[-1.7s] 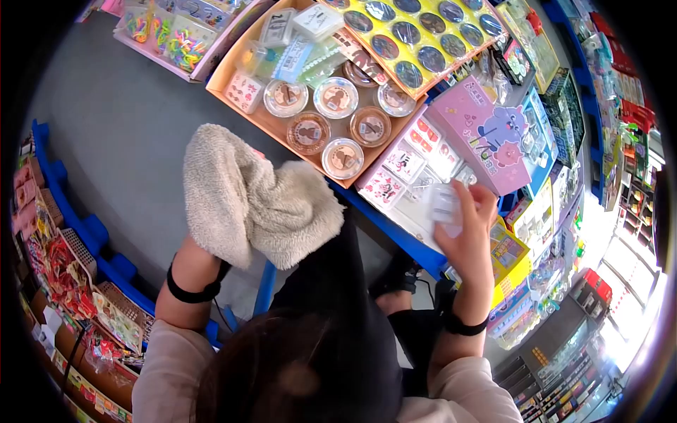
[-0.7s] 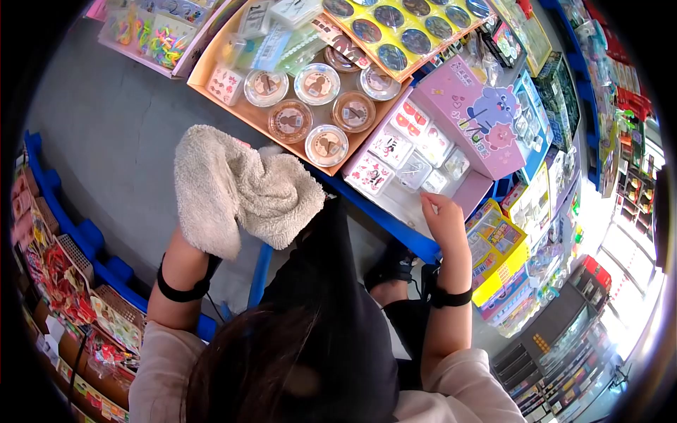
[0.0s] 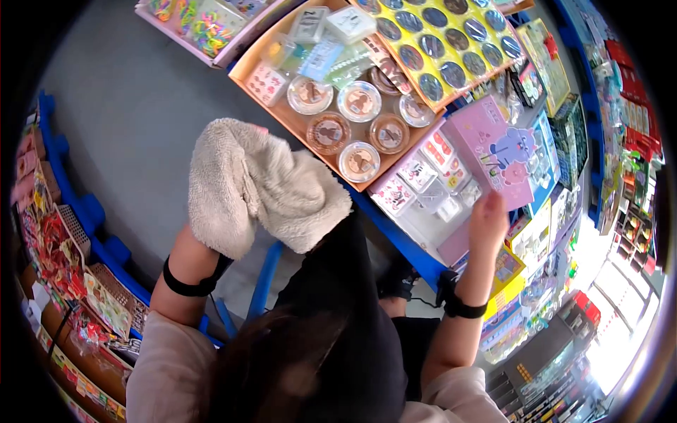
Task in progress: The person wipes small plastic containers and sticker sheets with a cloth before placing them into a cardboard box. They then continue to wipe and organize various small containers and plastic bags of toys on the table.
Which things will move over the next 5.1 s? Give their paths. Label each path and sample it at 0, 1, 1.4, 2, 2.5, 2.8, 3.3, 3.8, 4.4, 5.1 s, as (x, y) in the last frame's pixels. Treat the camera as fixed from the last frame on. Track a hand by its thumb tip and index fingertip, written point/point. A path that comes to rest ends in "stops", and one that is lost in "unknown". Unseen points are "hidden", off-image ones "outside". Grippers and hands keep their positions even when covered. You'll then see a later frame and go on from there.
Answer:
beige terry cloth: (262, 188) (227, 179) (236, 180) (276, 157) (261, 158) (257, 155) (277, 202) (271, 176) (262, 190) (250, 195)
square container with white label: (350, 24) (295, 90) (272, 158) hidden hidden hidden (298, 164) (323, 171) (406, 179) (446, 214)
left hand: (234, 140)/(258, 133) (260, 186)/(265, 127) (260, 163)/(262, 123) (287, 147)/(287, 110) (307, 212)/(304, 118) (295, 206)/(288, 117) (313, 213)/(311, 144) (295, 183)/(288, 147) (269, 184)/(261, 151) (259, 203)/(252, 160)
right hand: (482, 196)/(488, 189) (311, 120)/(340, 45) (327, 135)/(352, 91) (297, 203)/(292, 174) (308, 201)/(276, 181) (298, 215)/(272, 175) (335, 166)/(325, 128) (315, 189)/(329, 161) (414, 181)/(417, 162) (458, 220)/(458, 221)

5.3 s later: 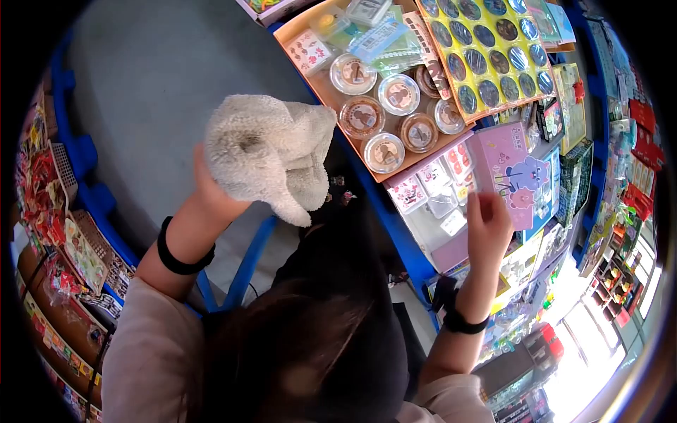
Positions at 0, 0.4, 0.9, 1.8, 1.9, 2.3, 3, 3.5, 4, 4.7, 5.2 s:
beige terry cloth: (270, 153) (259, 153) (265, 152) (237, 138) (259, 136) (269, 155) (271, 154) (287, 150) (338, 166) (332, 126) (333, 156)
clear bag with yellow toy: (328, 20) (328, 21) (327, 23) (260, 102) (274, 104) (306, 137) (310, 151) (331, 161) (348, 141) (372, 115) (471, 220)
left hand: (279, 161)/(277, 118) (276, 163)/(269, 115) (279, 167)/(281, 116) (263, 113)/(277, 80) (263, 112)/(282, 93) (281, 135)/(284, 110) (302, 164)/(297, 125) (315, 184)/(318, 138) (330, 181)/(348, 143) (332, 143)/(337, 114) (322, 169)/(335, 142)
right hand: (472, 194)/(478, 195) (324, 43)/(330, 0) (333, 40)/(339, 2) (289, 152)/(262, 121) (293, 167)/(269, 138) (320, 143)/(327, 111) (312, 147)/(321, 123) (342, 138)/(352, 127) (375, 116)/(378, 111) (374, 119)/(368, 113) (482, 224)/(485, 208)

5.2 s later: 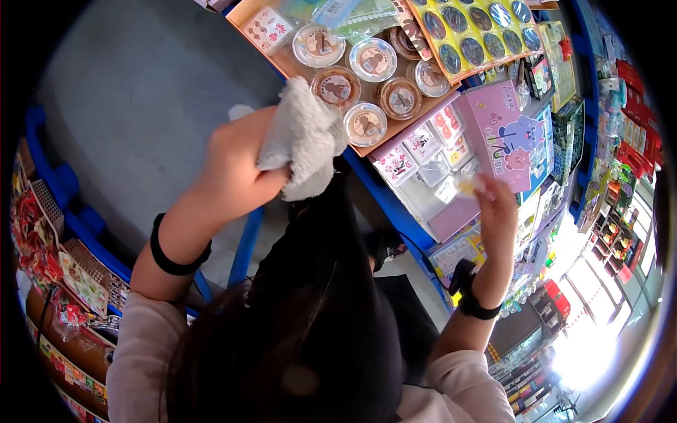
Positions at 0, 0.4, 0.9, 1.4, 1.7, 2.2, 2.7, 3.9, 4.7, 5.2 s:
beige terry cloth: (304, 137) (297, 133) (302, 130) (297, 130) (295, 130) (296, 131) (294, 130) (295, 125) (279, 125) (293, 136)
clear bag with yellow toy: (467, 187) (423, 207) (423, 203) (420, 202) (425, 205) (414, 201) (412, 193) (429, 199) stops
left hand: (294, 154)/(304, 122) (291, 145)/(303, 117) (297, 145)/(307, 118) (291, 141)/(300, 110) (291, 143)/(297, 115) (292, 144)/(299, 116) (291, 146)/(297, 117) (291, 140)/(301, 112) (275, 143)/(282, 112) (289, 151)/(297, 121)
right hand: (478, 190)/(481, 173) (436, 209)/(438, 204) (438, 196)/(462, 184) (428, 202)/(439, 198) (432, 212)/(437, 208) (420, 214)/(424, 211) (415, 204)/(430, 206) (419, 204)/(439, 206) (452, 192)/(447, 208) (443, 134)/(456, 115)

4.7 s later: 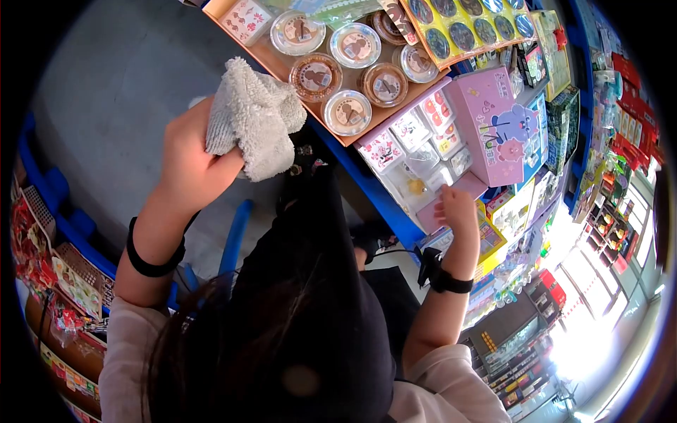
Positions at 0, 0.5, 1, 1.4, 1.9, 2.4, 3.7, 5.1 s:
beige terry cloth: (254, 116) (267, 126) (263, 119) (201, 63) (163, 99) (147, 91) (186, 31) (207, 54)
square container with bold red label: (437, 110) (439, 111) (451, 134) stops
square container with pink flower label: (245, 20) (245, 20) (245, 20) (245, 20) (232, 15) outside (240, 86) hidden
left hand: (250, 135)/(256, 102) (264, 143)/(271, 110) (258, 131)/(266, 96) (209, 85)/(213, 28) (71, 107)/(109, 61) (80, 125)/(124, 59) (170, 60)/(226, 39) (161, 121)/(269, 42)
right hand: (443, 181)/(439, 199) (431, 122)/(445, 101) (445, 151)/(453, 144) (401, 112)/(415, 97) (251, 23)/outside (248, 28)/outside (198, 154)/outside (222, 130)/(233, 106)

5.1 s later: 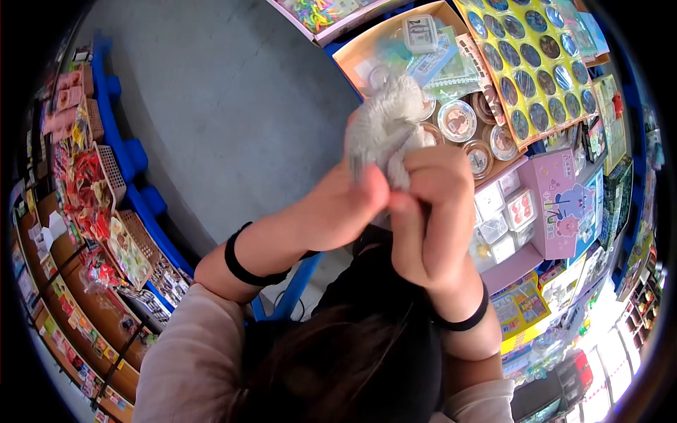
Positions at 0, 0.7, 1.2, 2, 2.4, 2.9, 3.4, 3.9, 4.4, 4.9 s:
beige terry cloth: (385, 127) (409, 105) (388, 94) (381, 145) (395, 153) (355, 106) (378, 115) (407, 171) (406, 176) (374, 155)
square container with pink flower label: hidden (373, 186) (364, 176) (349, 157) (362, 163) (365, 168) (394, 143) hidden hidden hidden
left hand: (375, 176)/(415, 123) (371, 96)/(416, 106) (361, 96)/(393, 87) (352, 93)/(388, 81) (377, 106)/(410, 113) (356, 126)/(358, 116) (393, 143)/(401, 125) (425, 201)/(414, 172) (419, 199)/(412, 172) (327, 139)/(353, 122)
right hand: (381, 185)/(404, 175) (383, 152)/(400, 138) (380, 147)/(390, 140) (356, 218)/(345, 209) (358, 234)/(352, 220) (392, 172)/(400, 136) (386, 173)/(456, 133) (509, 193)/(545, 180) (508, 194)/(533, 184) (513, 176)/(525, 166)

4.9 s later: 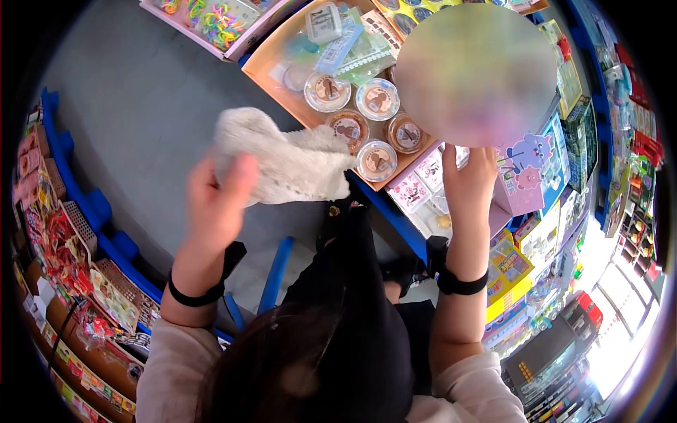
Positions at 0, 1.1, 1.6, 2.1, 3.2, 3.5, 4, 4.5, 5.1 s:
beige terry cloth: (280, 159) (233, 181) (245, 159) (299, 188) (309, 196) (261, 191) (272, 208) (263, 202) (265, 205)
square container with grey label: (323, 24) (227, 162) (227, 160) (301, 159) (348, 141) (377, 147) (486, 218) (486, 209) (482, 206)
left hand: (229, 158)/(255, 133) (235, 188)/(245, 154) (178, 155)/(218, 127) (339, 180)/(328, 124) (349, 189)/(342, 143) (288, 165)/(281, 141) (280, 201)/(276, 180) (278, 203)/(272, 176) (282, 210)/(280, 182)
right hand: (450, 141)/(462, 128) (260, 211)/(235, 162) (301, 190)/(312, 151) (348, 151)/(362, 157) (412, 156)/(406, 144) (444, 177)/(446, 160) (499, 218)/(502, 211) (499, 213)/(501, 198) (482, 218)/(485, 205)

